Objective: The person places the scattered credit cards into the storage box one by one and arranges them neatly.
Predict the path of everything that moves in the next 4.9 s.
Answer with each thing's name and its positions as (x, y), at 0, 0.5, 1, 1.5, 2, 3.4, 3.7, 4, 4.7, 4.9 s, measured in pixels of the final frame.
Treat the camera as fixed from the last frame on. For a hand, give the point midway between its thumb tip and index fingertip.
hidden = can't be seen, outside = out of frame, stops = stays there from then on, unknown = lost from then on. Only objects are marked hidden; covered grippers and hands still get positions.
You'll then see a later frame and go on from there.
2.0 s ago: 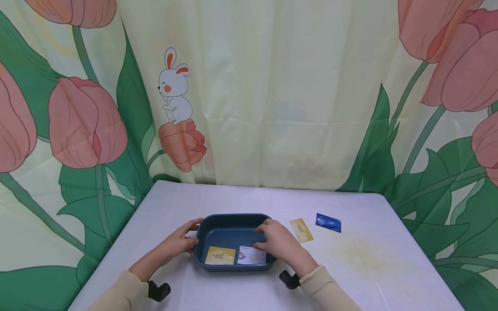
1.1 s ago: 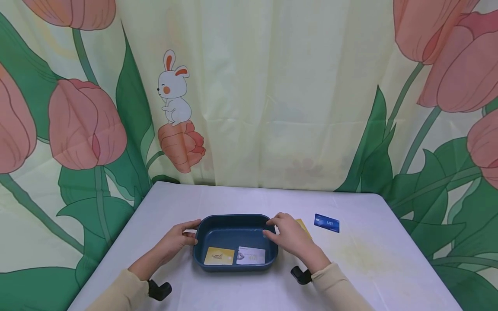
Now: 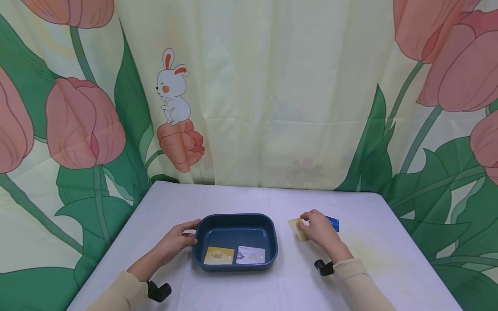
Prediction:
yellow credit card: (299, 230) (299, 229) (298, 230) (300, 231) (301, 238) (301, 231) (300, 227) (300, 224) (296, 215) (294, 214)
right hand: (303, 224) (304, 225) (298, 226) (300, 230) (302, 233) (314, 226) (315, 223) (315, 221) (312, 213) (310, 211)

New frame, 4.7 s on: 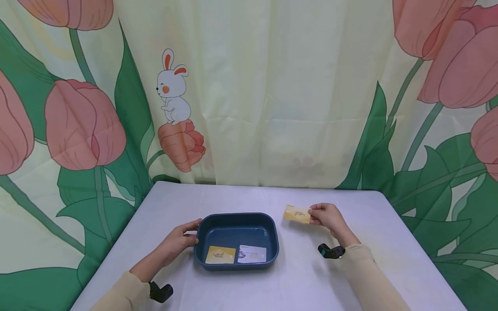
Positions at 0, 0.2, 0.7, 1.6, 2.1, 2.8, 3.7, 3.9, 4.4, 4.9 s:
yellow credit card: (297, 214) (295, 212) (286, 209) (269, 211) (262, 213) (253, 217) (239, 221) (238, 221) (233, 227) (230, 231)
right hand: (313, 212) (311, 210) (302, 205) (285, 207) (279, 209) (268, 212) (255, 216) (253, 217) (247, 221) (243, 225)

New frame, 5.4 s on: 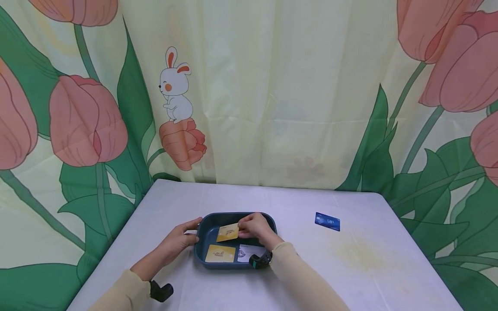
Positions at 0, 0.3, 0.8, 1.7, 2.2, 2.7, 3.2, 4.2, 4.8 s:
right hand: (241, 226) (239, 226) (235, 227) (238, 228) (238, 224) (244, 218) (253, 212) (268, 208) (279, 204)

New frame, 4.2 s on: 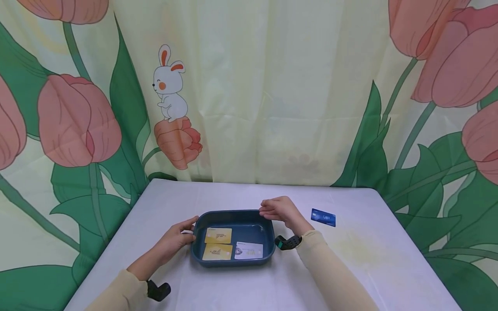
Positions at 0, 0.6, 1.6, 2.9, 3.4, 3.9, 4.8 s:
right hand: (264, 205) (275, 202) (293, 205) (314, 211) (323, 214) (335, 216) (337, 214)

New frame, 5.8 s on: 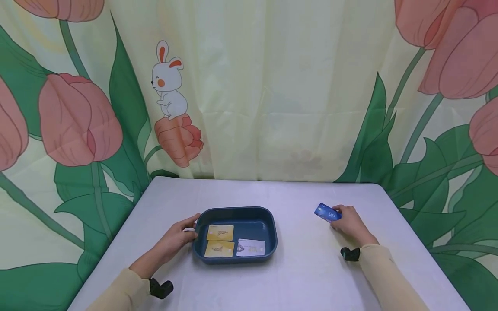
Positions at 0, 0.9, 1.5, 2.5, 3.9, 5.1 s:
blue VIP card: (328, 213) (325, 212) (315, 205) (287, 199) (252, 219) (247, 231)
right hand: (336, 218) (334, 218) (322, 210) (295, 203) (264, 226) (264, 227)

